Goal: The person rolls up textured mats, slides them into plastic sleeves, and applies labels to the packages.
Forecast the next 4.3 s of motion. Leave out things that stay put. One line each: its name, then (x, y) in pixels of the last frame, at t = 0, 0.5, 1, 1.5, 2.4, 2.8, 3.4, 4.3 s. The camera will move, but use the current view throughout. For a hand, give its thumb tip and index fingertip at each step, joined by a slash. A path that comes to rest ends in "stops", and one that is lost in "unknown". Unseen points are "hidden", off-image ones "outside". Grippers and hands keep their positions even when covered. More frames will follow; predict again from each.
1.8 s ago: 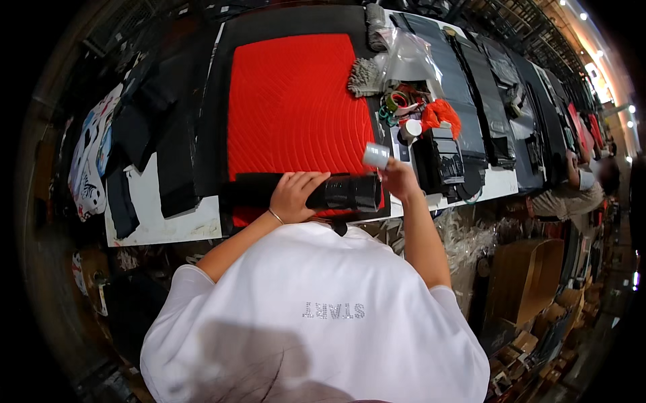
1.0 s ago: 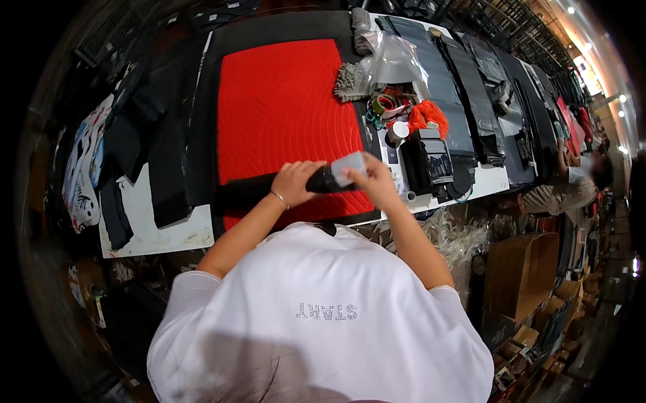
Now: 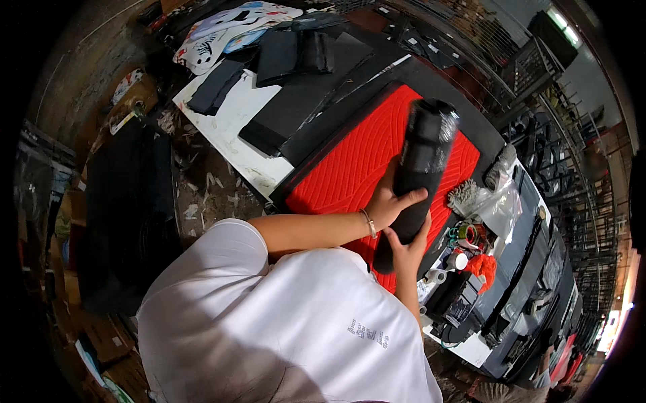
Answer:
rolled black mat: (412, 189) (398, 226) (396, 228) (398, 224) (374, 239) (383, 269) (364, 257) (378, 236)
gray plastic sleeve: (303, 101) (304, 92) (308, 90) (348, 110) (350, 119) (367, 165) (417, 186) (422, 182)
left hand: (427, 194)/(413, 157) (291, 138)/(295, 136) (273, 125)/(275, 122) (355, 172)/(361, 169) (351, 188)/(362, 182) (360, 259)/(357, 258) (357, 239)/(354, 236) (364, 222)/(361, 221)
right hand: (384, 230)/(425, 207) (382, 242)/(413, 233) (382, 244)/(412, 236) (384, 241)/(413, 233) (369, 255)/(385, 245) (381, 244)/(394, 237) (390, 244)/(396, 240) (400, 235)/(399, 233)

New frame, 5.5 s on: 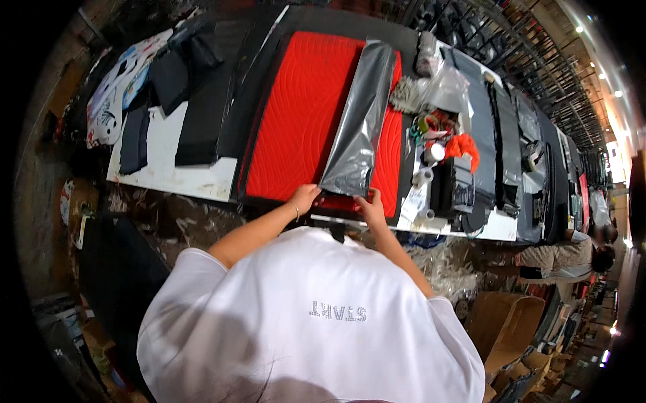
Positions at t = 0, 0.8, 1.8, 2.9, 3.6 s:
gray plastic sleeve: (360, 121) (361, 126) (360, 135) (357, 138) (354, 133)
left hand: (320, 188)/(323, 196) (314, 211)/(313, 209) (315, 185)/(340, 179) (358, 165)/(368, 150) (372, 190)/(385, 179)
right hand: (358, 196)/(361, 194) (321, 206)/(323, 197) (368, 212)/(359, 194) (385, 207)/(387, 203) (402, 218)/(407, 207)

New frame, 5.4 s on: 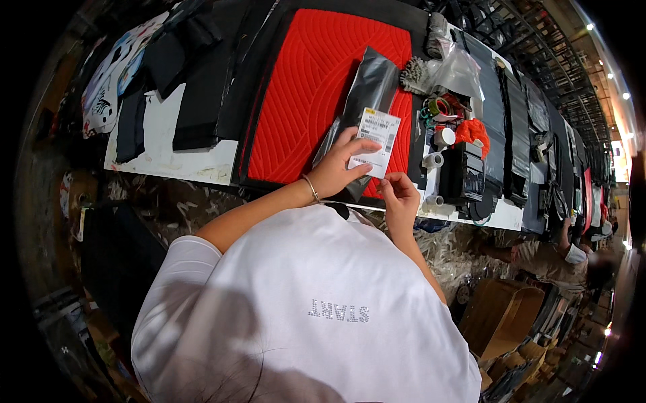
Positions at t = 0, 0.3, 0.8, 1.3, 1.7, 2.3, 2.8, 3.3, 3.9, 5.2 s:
gray plastic sleeve: (360, 109) (360, 109) (360, 109) (371, 123) (414, 137) hidden hidden hidden hidden hidden
white shipping label: (374, 143) (369, 188) (357, 130) (362, 144) (404, 191) hidden hidden hidden hidden hidden
red textured mat: (328, 91) (328, 91) (328, 91) (328, 91) (328, 91) (328, 91) (340, 96) (336, 97) (334, 84) (337, 91)
left hand: (368, 166)/(377, 149) (373, 171)/(375, 176) (367, 168)/(370, 143) (377, 125)/(353, 102) (415, 164)/(402, 147) (387, 121)/(390, 92) (327, 205)/(346, 171) (316, 187)/(317, 178) (290, 159)/(292, 164) (294, 154)/(295, 157)
right hand: (382, 181)/(383, 181) (379, 186)/(383, 188) (398, 230)/(398, 231) (386, 232)/(385, 230) (422, 227)/(407, 220) (475, 131)/(438, 129) (391, 190)/(404, 180) (410, 143)/(411, 144) (401, 127)/(403, 134) (424, 198)/(424, 193)

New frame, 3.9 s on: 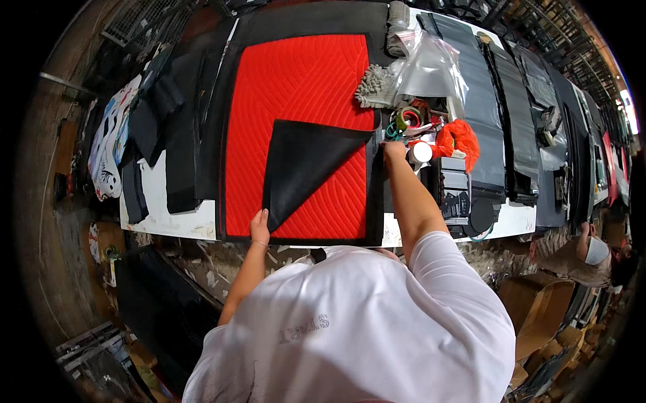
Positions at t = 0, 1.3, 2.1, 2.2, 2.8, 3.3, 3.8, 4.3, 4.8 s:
red textured mat: (298, 116) (302, 123) (299, 146) (300, 146) (298, 140) (299, 145) (298, 126) (295, 137) (291, 106)
red textured mat: (333, 201) (333, 201) (333, 201) (333, 201) (333, 201) (333, 201) (336, 204) (327, 190) (292, 150)
white shipping label: hidden (404, 209) (404, 214) (404, 214) (406, 209) (394, 213) stops
left hand: (263, 209)/(269, 211) (266, 203)/(271, 204) (283, 216)/(283, 215) (282, 215)/(282, 214) (273, 206)/(274, 204) (273, 206)/(273, 204) (265, 202)/(268, 201) (283, 220)/(282, 204) (264, 195)/(262, 192)
right hand: (377, 142)/(382, 149) (404, 223)/(405, 217) (399, 231)/(398, 229) (396, 228)/(396, 226) (400, 227)/(404, 228) (400, 231)/(402, 232) (376, 228)/(383, 226) (341, 185)/(335, 190) (326, 193)/(326, 197)

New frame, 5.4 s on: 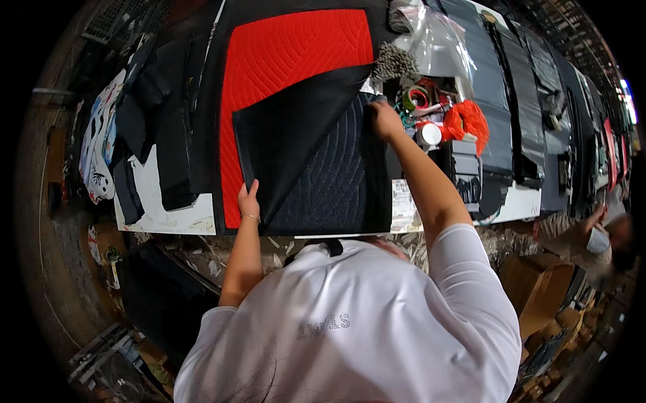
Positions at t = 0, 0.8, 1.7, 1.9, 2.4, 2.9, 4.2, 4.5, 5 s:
red textured mat: (288, 65) (273, 85) (284, 83) (288, 124) (295, 130) (295, 130) (287, 117) (287, 109) (289, 103)
red textured mat: (283, 131) (288, 140) (301, 131) (323, 139) hidden hidden hidden (320, 189) (320, 189)
white shipping label: hidden (371, 106) (400, 206) stops
small gray card: hidden hidden hidden hidden (469, 169) (469, 170) (316, 157) (316, 157) hidden
left hand: (255, 179)/(256, 177) (257, 178)/(259, 176) (260, 177)/(259, 174) (279, 190)/(274, 182) (291, 223)/(299, 204) (281, 224)/(285, 212) (268, 209)/(265, 199) (267, 186)/(267, 174) (278, 164)/(274, 149)
right hand: (375, 113)/(371, 104) (380, 107)/(381, 100) (439, 212)/(441, 205) (461, 189)/(469, 183) (462, 185)/(468, 178) (465, 182)/(468, 184) (344, 205)/(350, 197) (345, 172)/(355, 167) (335, 153)/(350, 145)

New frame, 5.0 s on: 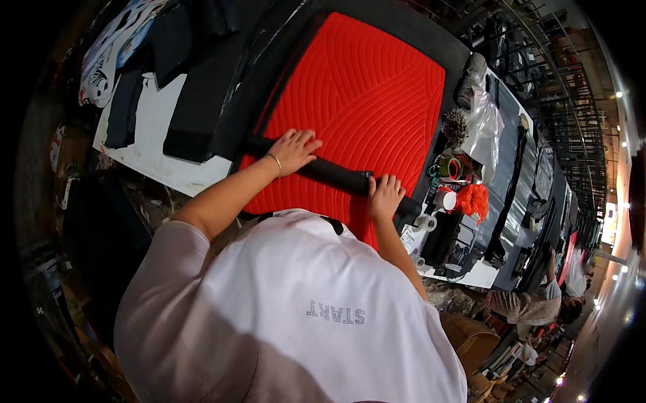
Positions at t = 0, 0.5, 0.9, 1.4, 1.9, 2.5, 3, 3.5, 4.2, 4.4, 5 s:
small roll of clear wrapping film: (425, 224) (425, 224) (425, 224) (425, 224) (425, 224) (425, 224) (427, 218) (369, 175) (361, 182) stops
red textured mat: (353, 116) (357, 103) (368, 103) (329, 169) (339, 133) (323, 180) (327, 166) (320, 167) (326, 172) stops
left hand: (313, 165)/(316, 149) (347, 116)/(345, 107) (361, 92)/(356, 86) (287, 202)/(297, 177) (339, 103)/(329, 102) (313, 174)/(314, 149) (322, 148)/(321, 131) (329, 155)/(332, 142) (364, 176)/(366, 173) (362, 176)/(364, 171) (367, 160)/(364, 162)
right hand: (368, 180)/(382, 179) (371, 140)/(385, 136) (373, 124)/(389, 105) (340, 215)/(344, 190) (354, 169)/(367, 133) (346, 196)/(359, 176) (424, 213)/(428, 217) (358, 185)/(360, 174) (351, 195)/(353, 184) stops

